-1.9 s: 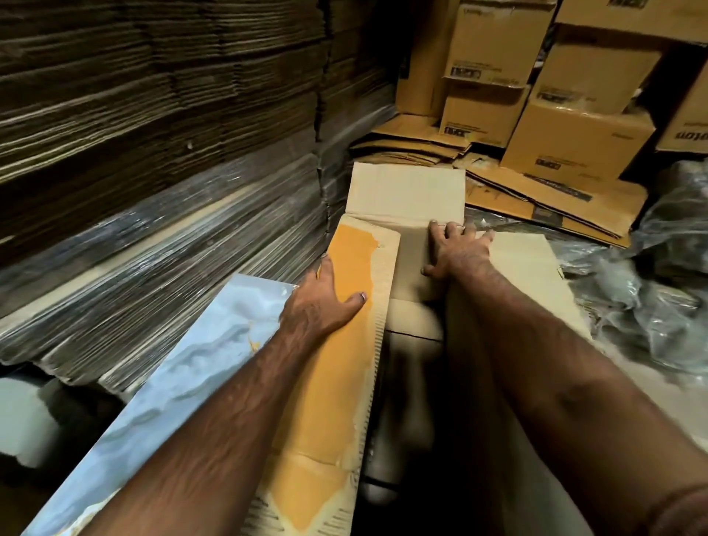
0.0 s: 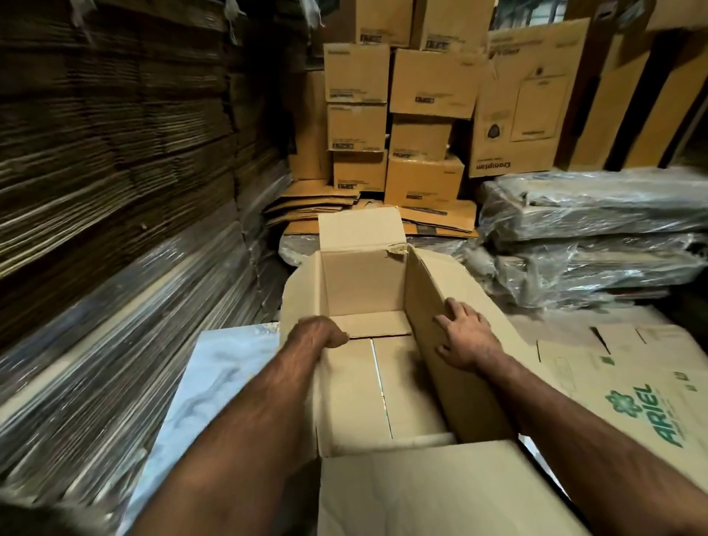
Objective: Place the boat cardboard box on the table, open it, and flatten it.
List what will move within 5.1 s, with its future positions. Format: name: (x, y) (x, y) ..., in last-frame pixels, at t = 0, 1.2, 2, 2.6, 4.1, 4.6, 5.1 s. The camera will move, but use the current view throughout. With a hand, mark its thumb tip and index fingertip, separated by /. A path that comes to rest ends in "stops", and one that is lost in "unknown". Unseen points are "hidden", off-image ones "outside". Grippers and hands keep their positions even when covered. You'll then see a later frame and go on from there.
orange-brown boAt cardboard box: (382, 365) (390, 332) (389, 311) (412, 308) (431, 310) (428, 279) (424, 309)
left hand: (346, 323)/(316, 323) (326, 308)/(330, 292) (311, 257)/(304, 245) (337, 264)/(326, 262) (377, 387)/(390, 316) (373, 302)/(388, 273) (379, 322)/(395, 299)
right hand: (435, 347)/(435, 317) (464, 305)/(475, 289) (460, 283)/(459, 253) (485, 264)/(490, 250) unknown

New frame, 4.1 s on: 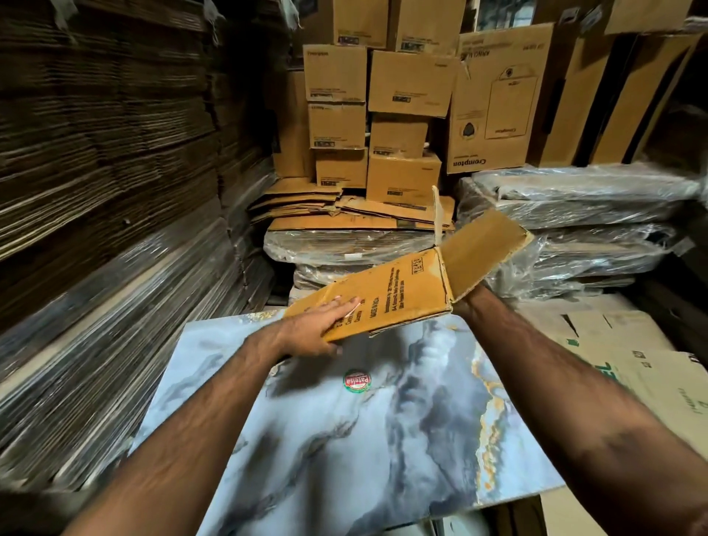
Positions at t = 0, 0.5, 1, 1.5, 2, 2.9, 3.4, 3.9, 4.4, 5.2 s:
orange-brown boAt cardboard box: (393, 287) (386, 258) (382, 288) (358, 331) (376, 348) (572, 298) outside outside outside outside
left hand: (344, 356)/(357, 294) (340, 280)/(354, 254) (344, 297)/(358, 276) (295, 313)/(316, 325) (316, 368)/(323, 366) (465, 339)/(458, 327) (607, 357)/(600, 347) (664, 415)/(653, 404) (626, 391)/(625, 381) (622, 452)/(608, 436)

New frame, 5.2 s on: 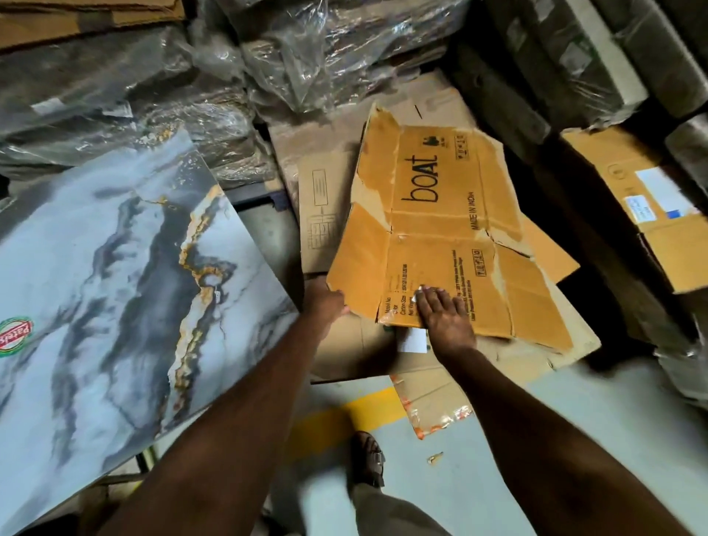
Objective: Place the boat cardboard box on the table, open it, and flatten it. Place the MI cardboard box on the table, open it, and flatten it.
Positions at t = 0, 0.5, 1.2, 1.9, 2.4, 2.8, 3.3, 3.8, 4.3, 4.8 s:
orange-brown boAt cardboard box: (437, 227) (439, 240) outside stops
left hand: (341, 297)/(337, 280) (363, 313)/(346, 304) outside outside outside unknown
right hand: (434, 322)/(423, 285) (419, 334)/(406, 299) (82, 447)/(39, 427) outside outside outside outside outside unknown

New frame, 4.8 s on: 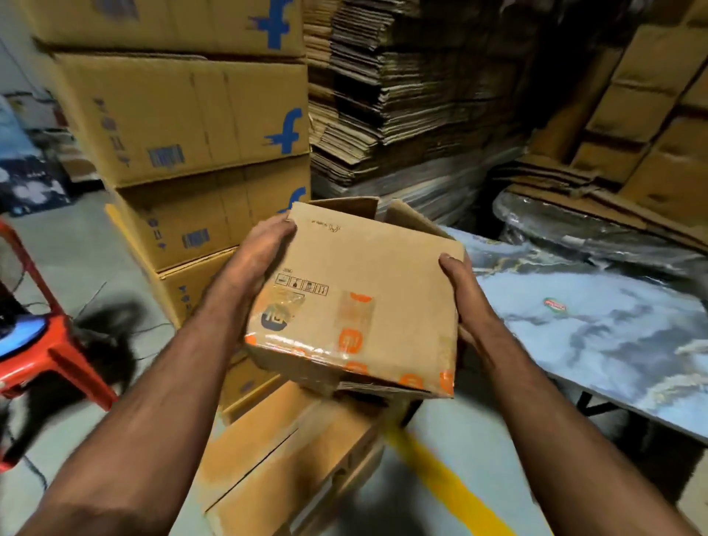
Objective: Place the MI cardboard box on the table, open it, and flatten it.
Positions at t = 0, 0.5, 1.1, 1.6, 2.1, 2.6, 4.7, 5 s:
MI cardboard box with orange tape: (360, 293) (430, 174) (554, 233) (562, 266) (560, 279) (564, 273) (573, 270) (578, 281)
left hand: (293, 226)/(307, 222) (342, 77)/(356, 66) (535, 153)/(525, 137) (544, 205)/(547, 176) (526, 252)/(534, 248) (604, 270)/(612, 247) (525, 296)/(540, 318) (528, 297)/(531, 321)
right hand: (439, 258)/(436, 249) (562, 81)/(542, 74) (694, 175)/outside (678, 232)/(701, 213) (642, 303)/(662, 286) (667, 325)/(634, 332) (588, 224)/(579, 228) (601, 248)/(579, 264)

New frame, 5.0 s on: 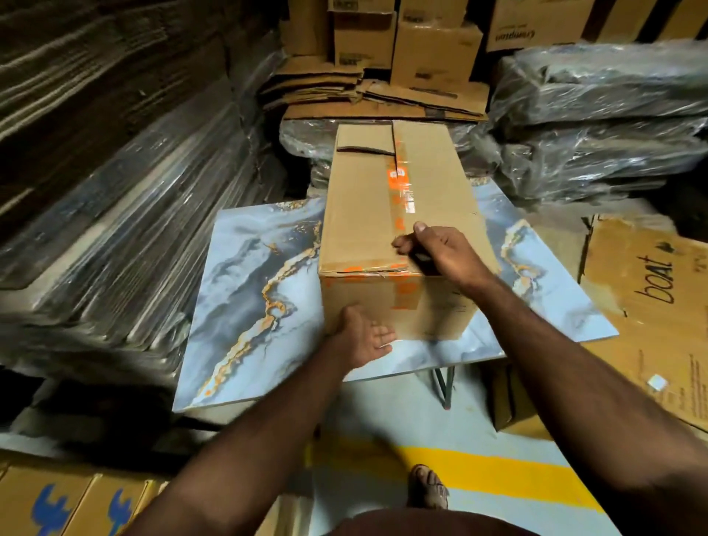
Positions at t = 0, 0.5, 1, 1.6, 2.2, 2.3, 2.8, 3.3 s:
left hand: (363, 312)/(379, 329) (376, 271)/(381, 283) (402, 190)/(340, 197) (405, 192)/(346, 195) (385, 166)/(354, 190) (383, 164)/(353, 187) (386, 157)/(362, 186) (374, 176)/(339, 181)
right hand: (414, 224)/(399, 253) (439, 211)/(414, 234) (422, 175)/(412, 189) (431, 187)/(421, 184) (354, 223)/(353, 209) (355, 214)/(356, 203) (366, 204)/(391, 203) (377, 223)/(400, 228)

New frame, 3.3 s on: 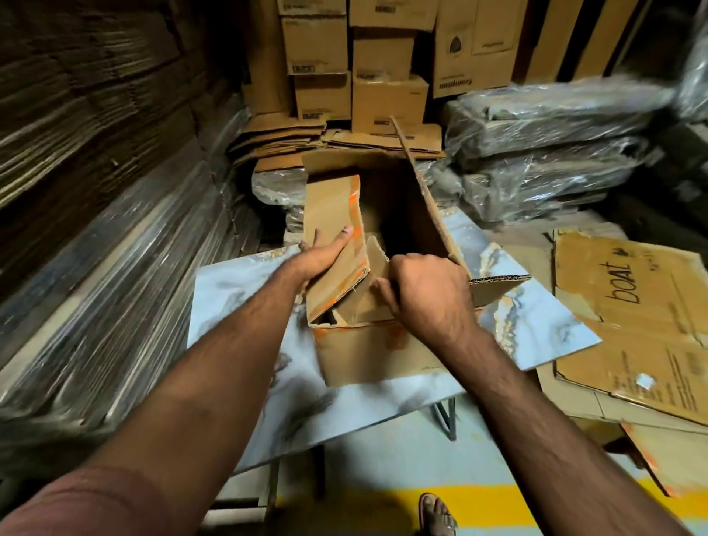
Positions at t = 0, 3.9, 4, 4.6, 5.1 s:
MI cardboard box with orange tape: (382, 271) (379, 266) (375, 265) (374, 254) (375, 251)
left hand: (357, 224)/(322, 230) (320, 224)/(297, 223) (320, 213)/(292, 204) (318, 210)/(299, 197) (316, 199)/(300, 207)
right hand: (371, 270)/(393, 272) (400, 215)/(398, 192) (395, 212)/(394, 192) (384, 187)/(384, 172) (411, 217)/(420, 187)

